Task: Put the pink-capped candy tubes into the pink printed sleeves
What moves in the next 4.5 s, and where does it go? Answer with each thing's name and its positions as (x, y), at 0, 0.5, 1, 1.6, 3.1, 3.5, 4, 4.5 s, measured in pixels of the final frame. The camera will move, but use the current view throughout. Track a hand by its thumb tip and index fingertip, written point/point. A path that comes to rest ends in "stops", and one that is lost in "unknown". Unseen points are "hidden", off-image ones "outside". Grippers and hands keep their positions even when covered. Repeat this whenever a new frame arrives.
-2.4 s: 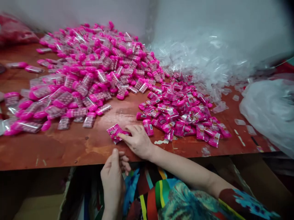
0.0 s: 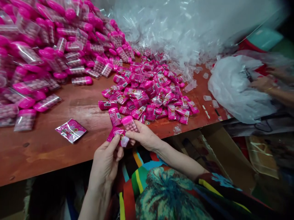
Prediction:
pink printed sleeve: (118, 135) (111, 137) (115, 135) (110, 130) (110, 127) (107, 130) (111, 128) (111, 130)
pink-capped candy tube: (130, 125) (130, 137) (130, 138) (126, 138) (125, 136) (123, 138) (124, 137) (125, 139)
left hand: (121, 135)/(121, 143) (114, 132)/(114, 143) (117, 132)/(119, 142) (124, 133)/(125, 144) (122, 133)/(125, 143) (120, 131)/(125, 139) (122, 134)/(126, 140) (124, 135)/(128, 140)
right hand: (125, 133)/(126, 129) (131, 137)/(129, 137) (129, 140)/(126, 135) (131, 138)/(126, 130) (130, 139)/(128, 130) (128, 146)/(125, 133) (129, 145)/(127, 132) (130, 142)/(127, 134)

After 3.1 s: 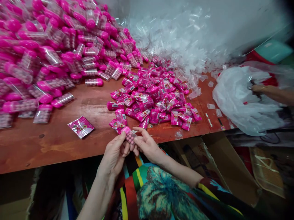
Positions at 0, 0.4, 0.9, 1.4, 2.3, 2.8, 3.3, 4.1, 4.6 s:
pink printed sleeve: (118, 126) (114, 129) (118, 127) (118, 129) (122, 127) (114, 131) (116, 131) (119, 130) (119, 131)
pink-capped candy tube: (129, 136) (127, 138) (128, 136) (128, 138) (131, 138) (128, 139) (129, 139) (130, 140) (135, 142)
left hand: (127, 132)/(129, 142) (125, 131)/(129, 138) (127, 134)/(130, 140) (129, 134)/(132, 140) (127, 132)/(129, 143) (122, 133)/(128, 137) (125, 133)/(131, 137) (120, 131)/(122, 143) (117, 131)/(116, 141)
right hand: (134, 139)/(132, 131) (131, 145)/(130, 133) (132, 144)/(131, 132) (134, 142)/(131, 134) (133, 146)/(131, 133) (135, 143)/(130, 134) (133, 147)/(130, 131) (135, 147)/(131, 133) (137, 142)/(137, 147)

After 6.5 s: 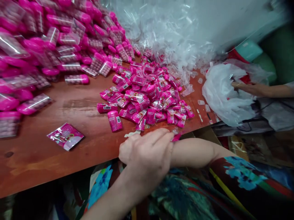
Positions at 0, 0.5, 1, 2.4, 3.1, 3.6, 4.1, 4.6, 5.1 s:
pink printed sleeve: hidden hidden (128, 121) (124, 134) (130, 135) (131, 134) (132, 135) (132, 134) (120, 134)
pink-capped candy tube: hidden hidden hidden (140, 141) (141, 139) (142, 144) (138, 140) (133, 136) (122, 136)

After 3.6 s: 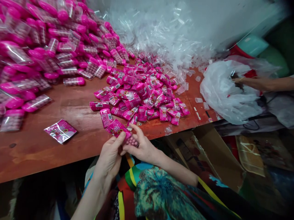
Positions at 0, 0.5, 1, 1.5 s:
pink printed sleeve: (118, 128) (121, 130) (119, 129) (106, 128)
pink-capped candy tube: (130, 139) (127, 135) (121, 131) (108, 129)
left hand: (127, 132)/(128, 138) (129, 134)/(129, 142) (127, 138)/(127, 145) (104, 126)/(111, 128)
right hand: (125, 148)/(128, 125) (126, 142)/(126, 126) (126, 135)/(121, 133) (115, 137)/(110, 126)

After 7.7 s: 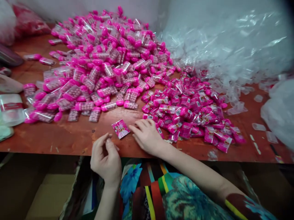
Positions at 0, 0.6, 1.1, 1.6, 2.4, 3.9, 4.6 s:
pink printed sleeve: (121, 128) (119, 132) (126, 132) (121, 134) (118, 123) (112, 126) (130, 127)
pink-capped candy tube: (129, 105) (129, 105) (129, 105) (129, 105) (129, 105) (127, 106) (143, 131)
left hand: (110, 141)/(109, 136) (117, 136)/(122, 144) (128, 135)/(128, 144) (124, 136)/(123, 141) (126, 125)/(127, 131) (114, 125)/(111, 132) (133, 128)/(132, 136)
right hand: (134, 133)/(131, 127) (125, 139)/(118, 134) (128, 132)/(130, 124) (134, 133)/(134, 126) (128, 123)/(122, 117) (126, 111)/(127, 108) (139, 139)/(139, 124)

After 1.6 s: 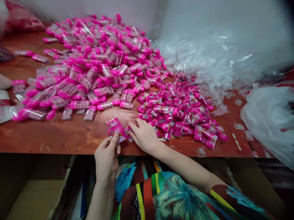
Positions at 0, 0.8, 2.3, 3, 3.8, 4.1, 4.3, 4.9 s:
pink printed sleeve: (118, 132) (114, 121) (109, 124) (126, 124) (137, 124) (137, 124) (136, 126) (141, 129)
pink-capped candy tube: (125, 105) (125, 105) (123, 106) (138, 129) (148, 133) (146, 135) (144, 133) (145, 130)
left hand: (120, 134)/(119, 139) (123, 123)/(123, 129) (110, 123)/(107, 130) (129, 126)/(128, 134) (144, 129)/(146, 138) (144, 127)/(144, 136) (145, 129)/(145, 137) (148, 132)/(147, 144)
right hand: (129, 132)/(129, 126) (124, 122)/(118, 115) (123, 110)/(123, 108) (135, 136)/(135, 123) (143, 141)/(141, 123) (148, 139)/(145, 126) (145, 139)/(144, 125) (147, 135)/(143, 127)

